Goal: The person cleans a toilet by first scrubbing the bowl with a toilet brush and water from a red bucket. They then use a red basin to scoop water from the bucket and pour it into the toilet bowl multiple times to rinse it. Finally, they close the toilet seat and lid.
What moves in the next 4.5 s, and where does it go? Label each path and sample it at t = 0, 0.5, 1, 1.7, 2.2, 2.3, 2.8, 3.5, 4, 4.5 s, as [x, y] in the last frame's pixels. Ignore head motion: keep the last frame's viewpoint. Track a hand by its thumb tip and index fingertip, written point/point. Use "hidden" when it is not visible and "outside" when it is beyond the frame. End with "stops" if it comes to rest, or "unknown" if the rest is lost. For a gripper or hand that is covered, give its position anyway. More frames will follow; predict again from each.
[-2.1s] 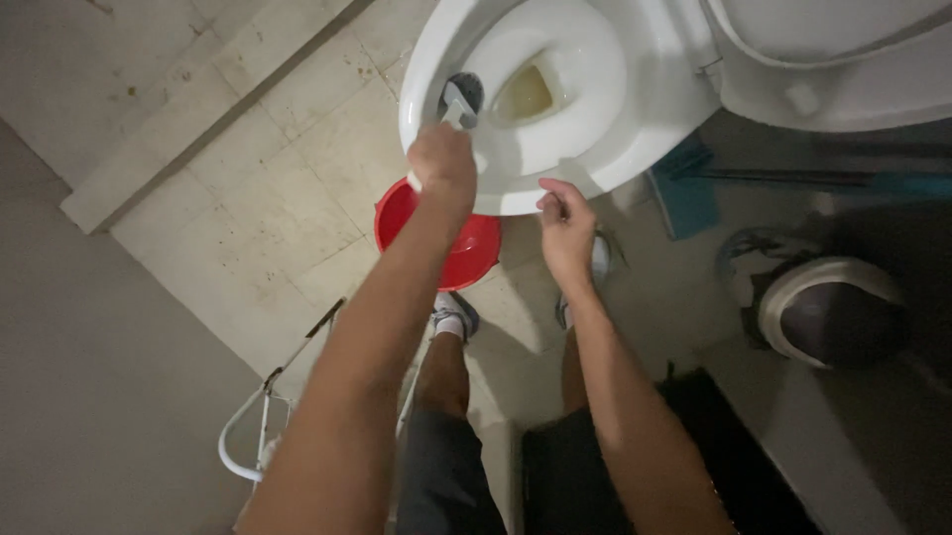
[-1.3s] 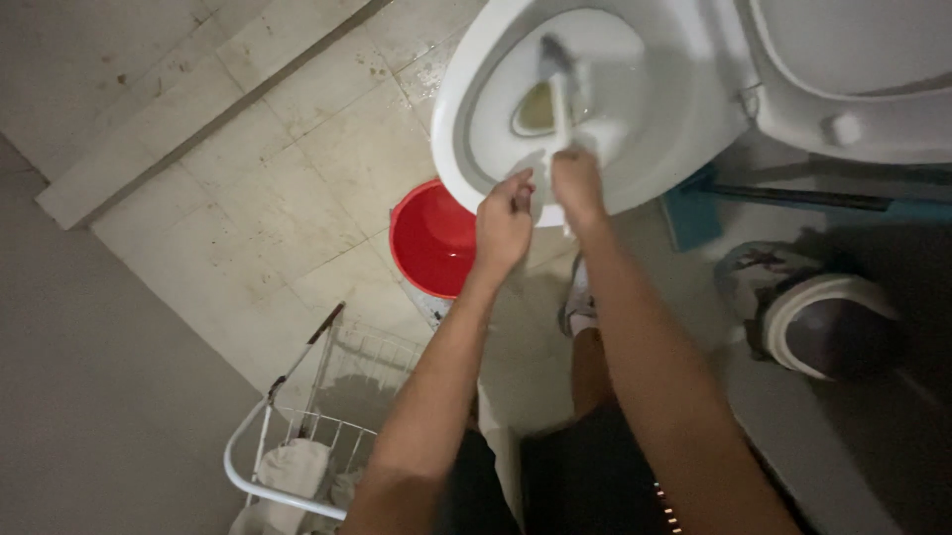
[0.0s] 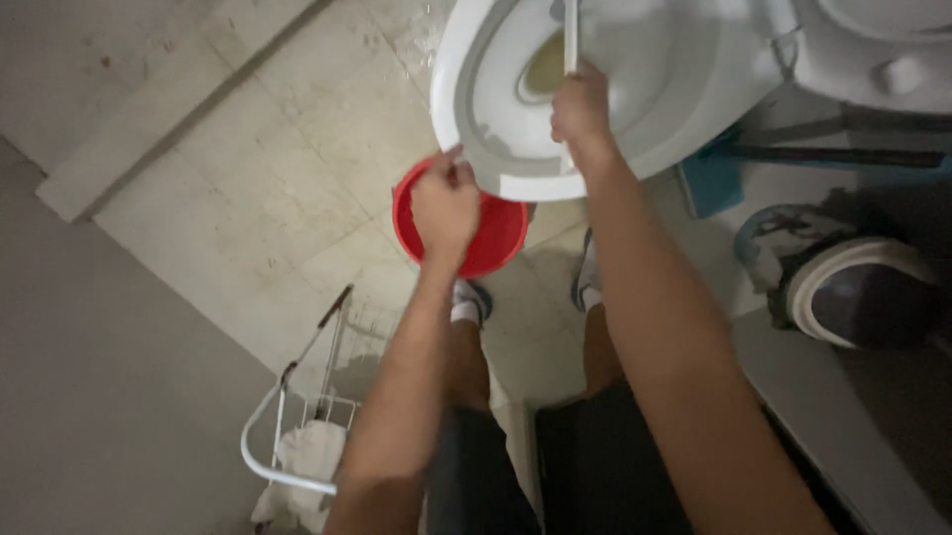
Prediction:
white toilet brush with grey head: [571, 52] [534, 111] [509, 123] [513, 106] [636, 136] [639, 108] [601, 128] [565, 142] [558, 147] [516, 128]
right hand: [566, 83]/[551, 71] [551, 155]/[546, 129] [520, 153]/[518, 139] [521, 137]/[514, 111] [632, 150]/[642, 144] [639, 134]/[653, 127] [593, 163]/[606, 155] [567, 164]/[575, 169] [564, 170]/[564, 167] [525, 154]/[523, 148]

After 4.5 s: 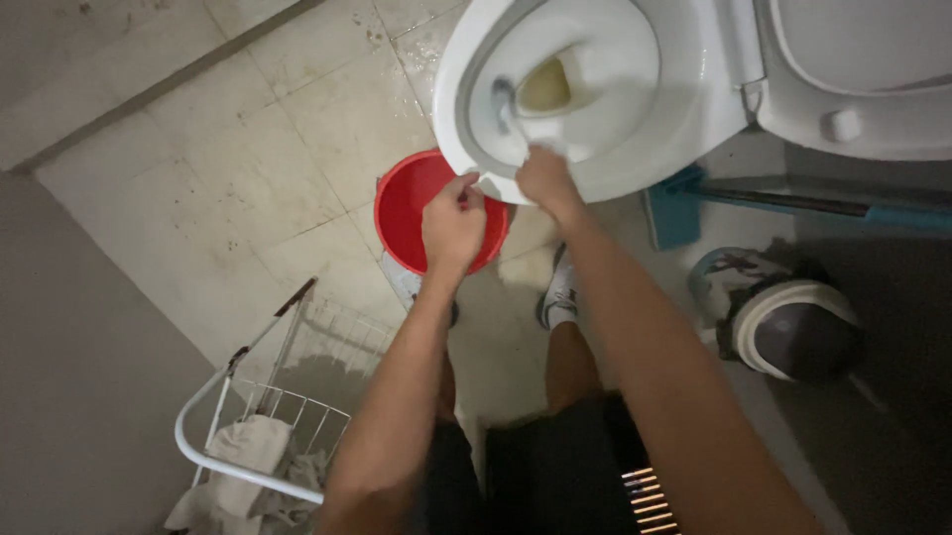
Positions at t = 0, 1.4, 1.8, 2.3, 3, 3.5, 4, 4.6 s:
white toilet brush with grey head: [522, 141] [576, 173] [555, 166] [533, 134] [528, 122] [524, 133] [553, 94] [552, 99]
left hand: [474, 189]/[473, 174] [459, 198]/[458, 185] [461, 197]/[460, 189] [460, 200]/[456, 188] [471, 210]/[469, 195] [482, 197]/[479, 184] [489, 183]/[488, 167] [484, 179]/[483, 164]
right hand: [529, 167]/[527, 161] [586, 177]/[597, 190] [560, 176]/[561, 179] [563, 140]/[553, 152] [552, 149]/[534, 128] [553, 159]/[538, 141] [569, 125]/[566, 101] [575, 132]/[569, 123]

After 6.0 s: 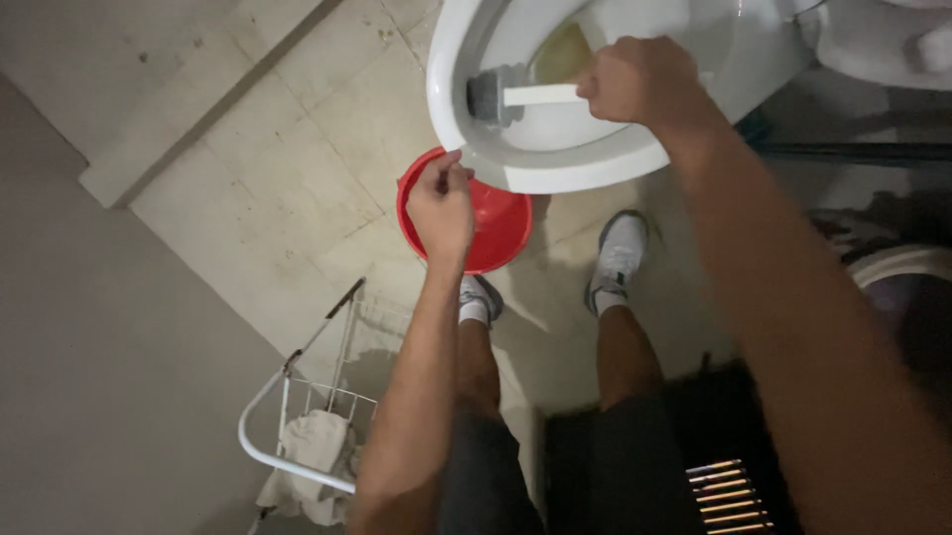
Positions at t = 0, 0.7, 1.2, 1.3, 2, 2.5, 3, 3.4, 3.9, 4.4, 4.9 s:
white toilet brush with grey head: [550, 94] [647, 42] [603, 53] [601, 69] [575, 59] [562, 81] [543, 108] [551, 105] [542, 96] [499, 99] [598, 81]
left hand: [453, 169]/[456, 157] [447, 164]/[449, 158] [486, 122]/[489, 102] [505, 105]/[510, 81] [537, 99]/[533, 83] [532, 90]/[518, 94] [519, 101]/[507, 85] [521, 100]/[515, 87] [516, 99]/[519, 79] [483, 104]/[477, 73] [568, 111]/[557, 106]
right hand: [585, 93]/[599, 83] [640, 78]/[666, 43] [575, 72]/[587, 53] [574, 84]/[579, 70] [597, 165]/[587, 144] [631, 183]/[632, 164] [734, 132]/[738, 112] [717, 129]/[719, 109] [677, 130]/[672, 108] [685, 133]/[683, 114] [690, 141]/[685, 123]

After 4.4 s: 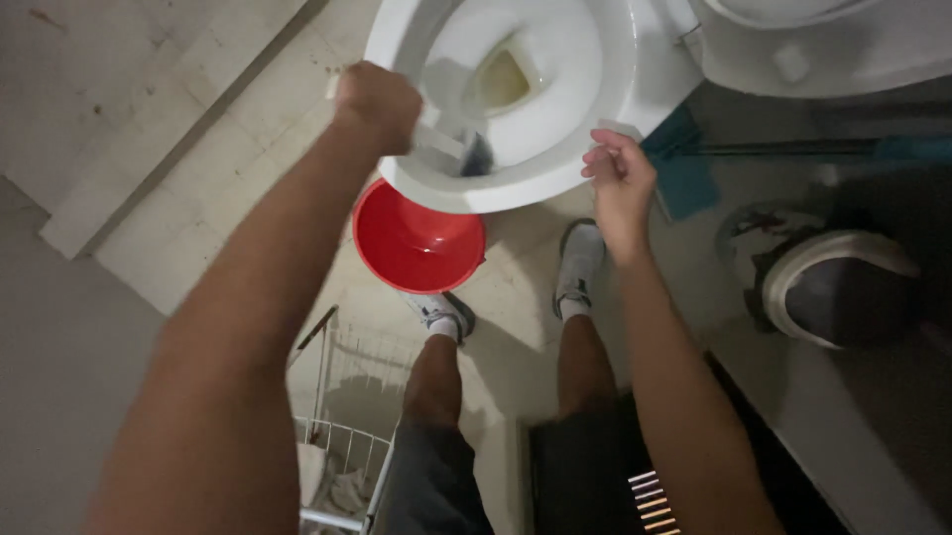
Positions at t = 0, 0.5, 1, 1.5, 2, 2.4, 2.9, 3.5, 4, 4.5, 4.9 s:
white toilet brush with grey head: [421, 134] [510, 110] [470, 152] [471, 179] [473, 176] [502, 158] [469, 184] [513, 299] [462, 294] [458, 229] [457, 226]
left hand: [405, 140]/[397, 113] [486, 139]/[477, 136] [455, 172]/[448, 169] [451, 186]/[440, 185] [452, 183]/[444, 196] [482, 174]/[476, 184] [444, 229]/[434, 228] [516, 379]/[511, 348] [458, 338]/[462, 328] [426, 272]/[428, 252] [428, 274]/[431, 260]
right hand: [596, 150]/[591, 133] [601, 157]/[594, 141] [599, 172]/[593, 152] [604, 169]/[600, 150] [602, 178]/[599, 161] [591, 179]/[585, 159] [583, 230]/[576, 213] [514, 349]/[512, 335] [507, 334]/[503, 320] [475, 251]/[476, 239] [474, 246]/[480, 231]

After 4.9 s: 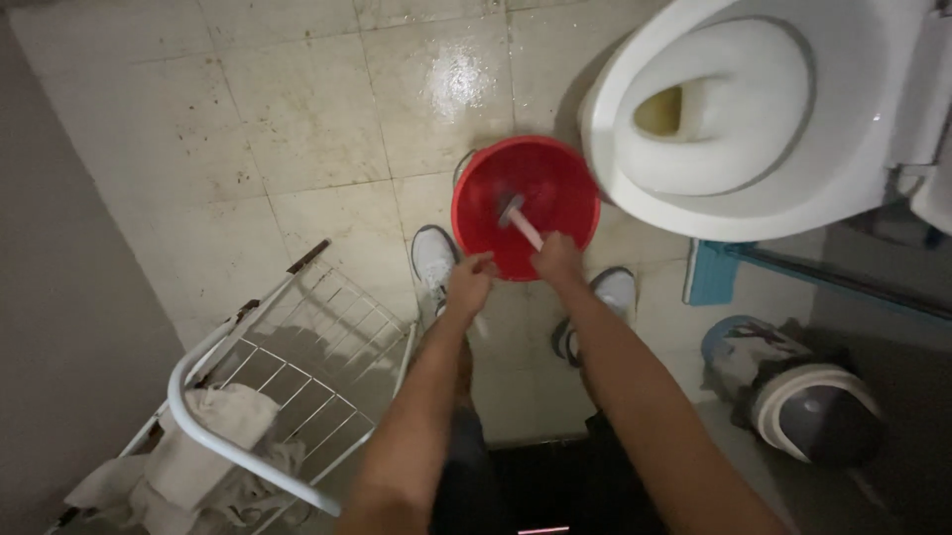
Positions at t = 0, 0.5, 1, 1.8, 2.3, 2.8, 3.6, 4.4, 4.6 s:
white toilet brush with grey head: [528, 230] [526, 283] [629, 410] outside [902, 276] [914, 263] hidden outside outside
left hand: [488, 268]/[491, 254] [510, 296]/[513, 297] [599, 391]/[603, 402] [829, 326]/[817, 342] [938, 299]/[899, 292] [927, 294]/[895, 275] [944, 342]/[898, 328] outside/[860, 493] outside
right hand: [538, 258]/[547, 244] [547, 323]/[545, 307] [619, 454]/[617, 427] [854, 392]/[881, 357] [886, 279]/[879, 260] [896, 280]/[903, 266] [937, 281]/[921, 268] outside outside

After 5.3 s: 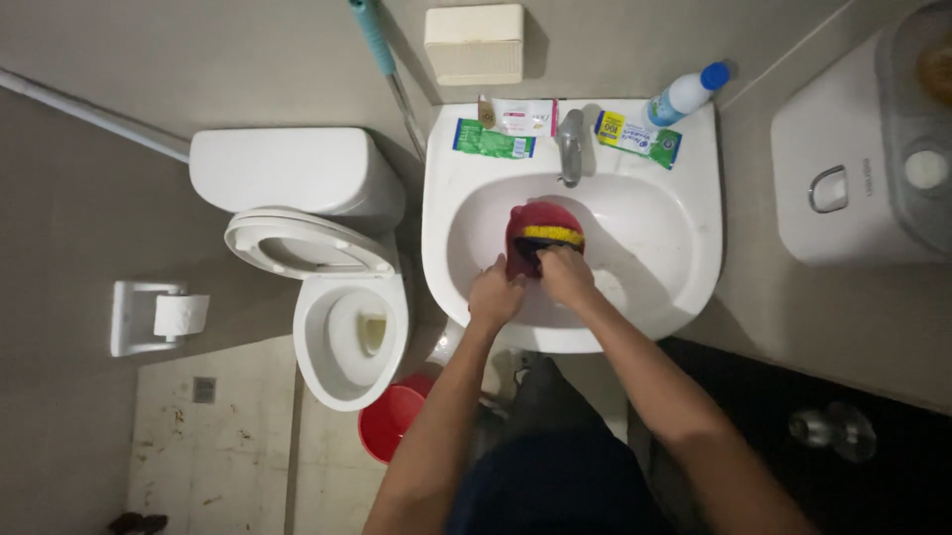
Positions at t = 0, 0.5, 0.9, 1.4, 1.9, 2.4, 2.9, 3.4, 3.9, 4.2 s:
red water dipper with handle: [541, 238] [526, 242] [534, 220] [535, 208] [522, 227] [472, 231] [394, 286] [392, 323] [360, 310] [347, 272]
black scrub brush with yellow bristles: [550, 242] [527, 246] [609, 189] [626, 107] [600, 134] [600, 134] hidden hidden hidden hidden
left hand: [522, 278]/[507, 265] [517, 281]/[501, 285] [520, 261]/[501, 262] [524, 253]/[504, 259] [520, 275]/[501, 279] [478, 307]/[467, 285] [398, 388]/[389, 371] [409, 396]/[401, 385] [397, 388]/[395, 382] [390, 384]/[389, 378]
right hand: [545, 267]/[538, 257] [536, 258]/[530, 249] [612, 207]/[622, 200] [632, 137]/[641, 117] [622, 203]/[628, 198] [501, 279]/[491, 289] [428, 292]/[435, 305] [413, 327]/[422, 326] [373, 316]/[379, 315] [359, 282]/[364, 276]

